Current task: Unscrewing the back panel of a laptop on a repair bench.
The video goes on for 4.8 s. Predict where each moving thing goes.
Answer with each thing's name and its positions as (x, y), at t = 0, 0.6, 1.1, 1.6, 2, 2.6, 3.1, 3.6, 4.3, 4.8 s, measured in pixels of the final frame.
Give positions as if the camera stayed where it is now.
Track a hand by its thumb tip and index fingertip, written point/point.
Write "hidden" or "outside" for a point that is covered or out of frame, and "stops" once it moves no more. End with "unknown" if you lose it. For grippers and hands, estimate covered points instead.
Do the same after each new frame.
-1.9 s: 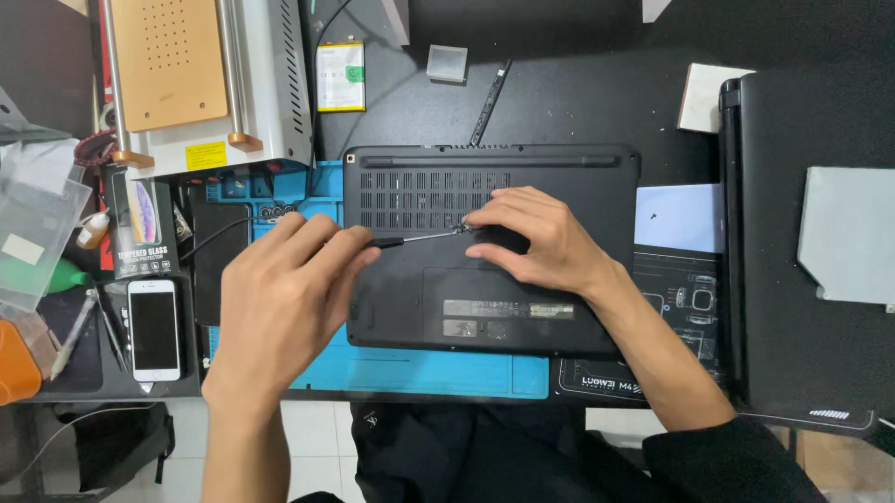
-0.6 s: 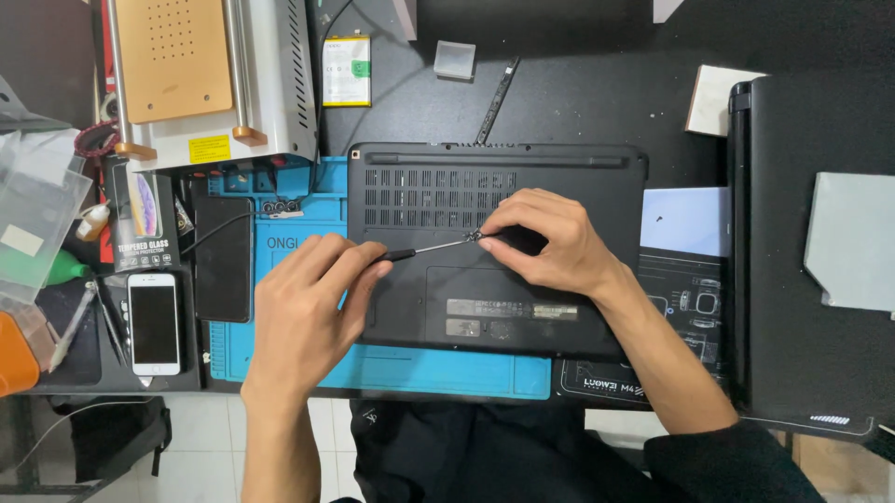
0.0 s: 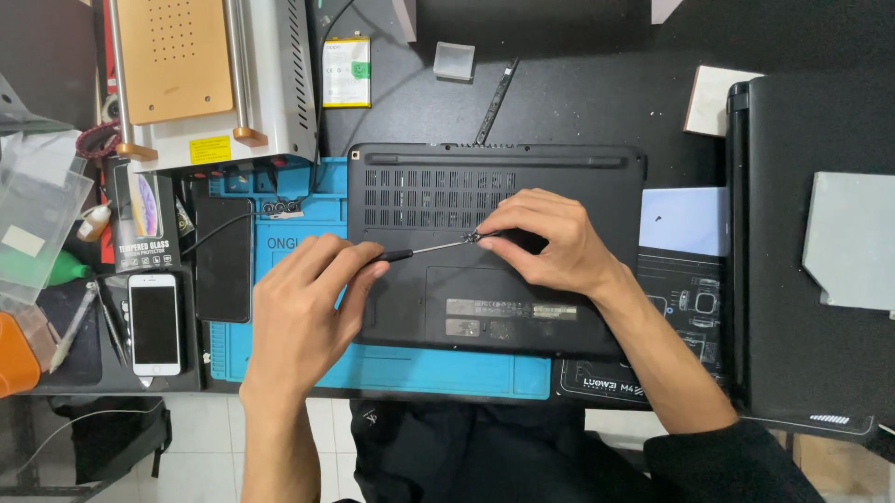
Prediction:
black-handled precision screwdriver: (399, 254) (377, 250) (383, 253) (381, 258) (295, 257) (293, 257) (314, 246) (320, 244) (306, 242) (293, 248)
cluster of small black screws: (473, 238) (451, 218) (458, 220) (453, 227) (341, 241) (345, 246) (350, 240) (356, 239) (345, 234) (346, 244)
left hand: (383, 265)/(372, 253) (357, 261)/(344, 254) (362, 262)/(351, 255) (363, 273)/(353, 259) (284, 278)/(272, 260) (270, 289)/(302, 256) (286, 285)/(297, 243) (297, 293)/(309, 264) (303, 258)/(273, 249) (279, 263)/(262, 251)
right hand: (484, 244)/(484, 230) (505, 209)/(503, 204) (502, 218)/(502, 207) (492, 229)/(483, 212) (476, 284)/(451, 241) stops

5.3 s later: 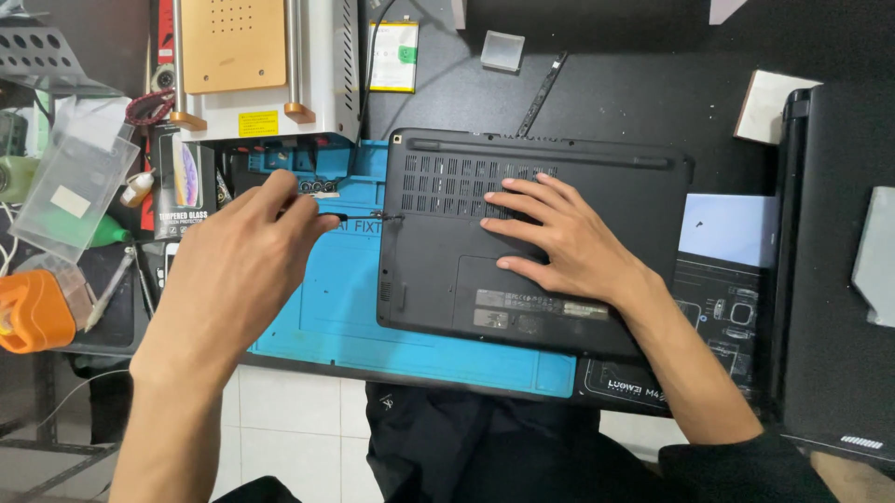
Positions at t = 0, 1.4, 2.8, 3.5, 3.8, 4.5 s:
black-handled precision screwdriver: (340, 217) (408, 233) (432, 240) (444, 240) stops
cluster of small black screws: (380, 215) (491, 228) (518, 233) (525, 230) stops
left hand: (328, 229)/(295, 223) (385, 237)/(375, 223) (412, 246)/(403, 233) (425, 245)/(416, 235) (427, 248)/(417, 235) (431, 249)/(421, 232)
right hand: (504, 269)/(486, 226) (513, 249)/(517, 227) (523, 240)/(530, 227) (524, 238)/(534, 227) (525, 231)/(531, 220) (519, 232)/(526, 217)

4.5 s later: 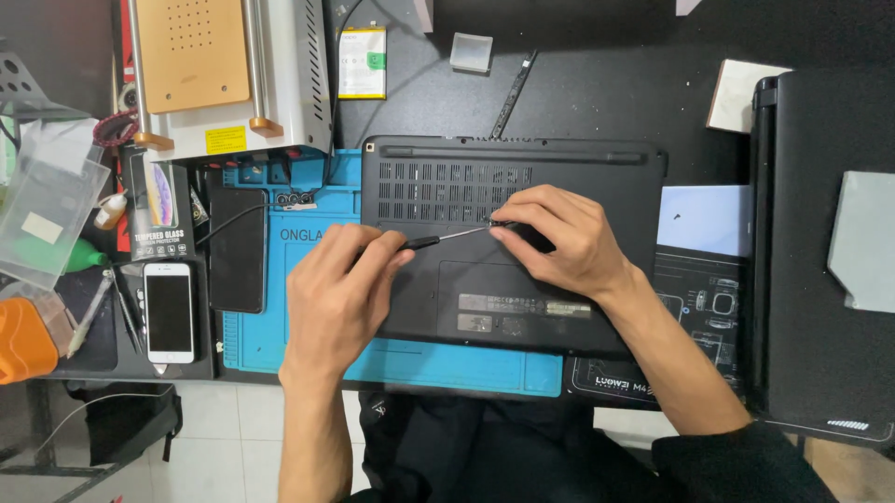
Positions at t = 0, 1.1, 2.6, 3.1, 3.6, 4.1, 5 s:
black-handled precision screwdriver: (424, 242) (425, 241) (395, 249) (382, 258) (308, 247) (320, 240) (331, 239)
cluster of small black screws: (496, 224) (500, 219) (478, 223) (467, 234) (358, 231) (365, 231) (370, 233)
left hand: (408, 255)/(396, 238) (406, 249)/(394, 244) (368, 255)/(360, 246) (364, 269)/(351, 255) (295, 261)/(279, 257) (280, 282)/(295, 251) (324, 261)/(294, 262)
right hand: (497, 231)/(502, 216) (507, 228)/(506, 224) (519, 215)/(528, 208) (498, 236)/(501, 222) (486, 273)/(467, 223) stops

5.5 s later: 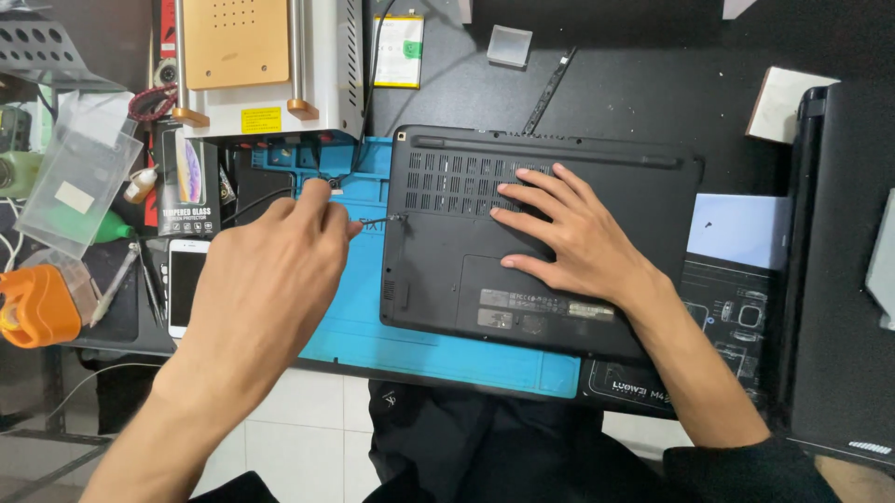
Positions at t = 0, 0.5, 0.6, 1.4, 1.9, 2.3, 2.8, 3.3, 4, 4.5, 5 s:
black-handled precision screwdriver: (359, 221) (359, 221) (359, 216) (363, 214) (350, 213) (357, 216) (371, 214) (378, 211) (371, 219) (371, 213) (367, 206)
left hand: (345, 242)/(313, 243) (315, 250)/(320, 235) (318, 239)/(332, 219) (324, 237)/(333, 211) (344, 231)/(313, 217) (313, 234)/(328, 206) (343, 256)/(368, 216) (332, 255)/(349, 223) (367, 241)/(323, 226) (335, 255)/(362, 216) (325, 250)/(357, 205)

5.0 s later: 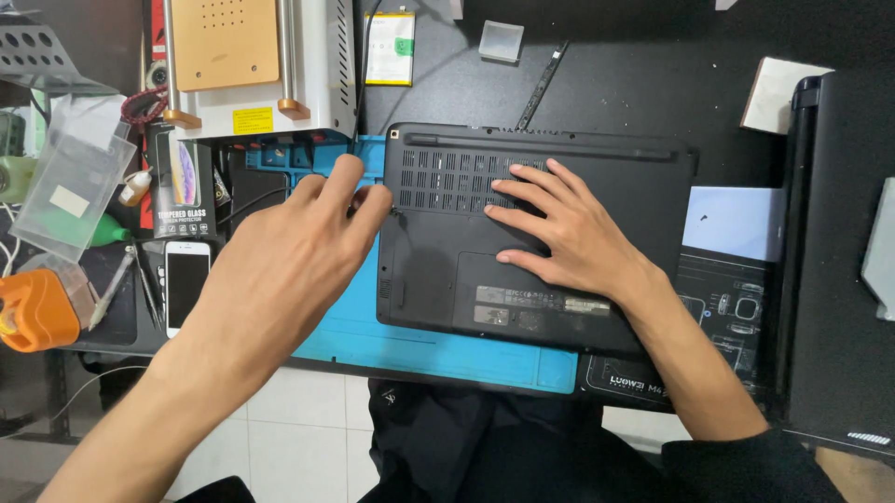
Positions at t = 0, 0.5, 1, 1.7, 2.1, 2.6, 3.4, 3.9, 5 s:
black-handled precision screwdriver: (358, 204) (359, 215) (355, 214) (349, 214) (356, 214) (347, 213) (321, 223) (333, 253) (354, 255)
cluster of small black screws: (396, 211) (394, 210) (388, 216) (382, 214) (385, 213) (385, 214) (379, 221) (413, 238) (430, 243)
left hand: (317, 249)/(348, 203) (341, 238)/(317, 227) (304, 245)/(312, 223) (306, 239)/(326, 204) (323, 239)/(317, 217) (328, 237)/(308, 216) (306, 241)/(280, 233) (310, 263)/(303, 249) (334, 261)/(325, 250)
right hand: (503, 263)/(489, 213) (503, 264)/(487, 213) (442, 269)/(416, 224) (436, 265)/(411, 222) (436, 264)/(411, 221) (436, 264)/(411, 221) (436, 264)/(411, 221) (451, 236)/(449, 222) (446, 248)/(444, 238)

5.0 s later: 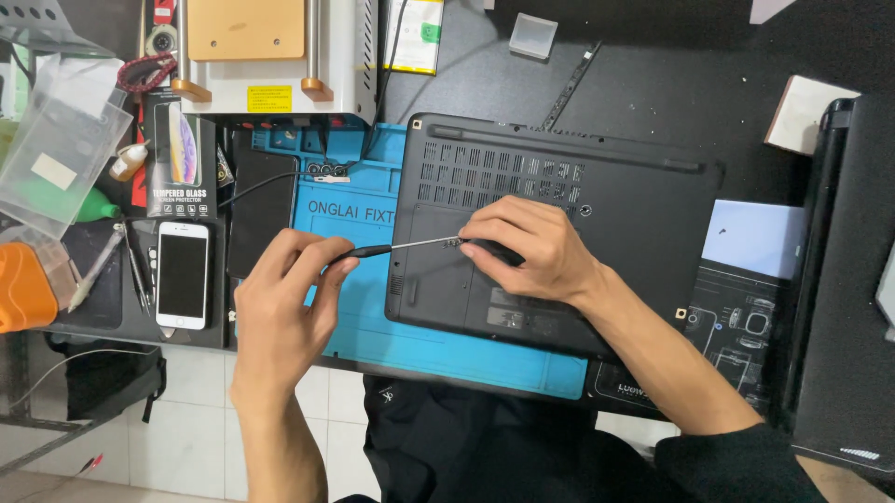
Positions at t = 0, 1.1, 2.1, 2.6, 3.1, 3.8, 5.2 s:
black-handled precision screwdriver: (375, 250) (385, 246) (365, 248) (373, 247) (401, 246) (349, 222) (389, 212)
cluster of small black screws: (454, 242) (455, 234) (456, 218) (465, 218) (484, 201) (404, 217) (424, 213)
left hand: (353, 255)/(346, 243) (364, 254)/(357, 239) (342, 259)/(331, 251) (350, 256)/(341, 247) (385, 259)/(370, 257) (332, 239)/(315, 232) (357, 249)/(362, 229)
right hand: (467, 247)/(468, 238) (472, 238)/(468, 227) (513, 187)/(508, 196) (506, 199)/(504, 195) (522, 177)/(516, 178) (466, 257)/(448, 228) (469, 258)/(445, 229)

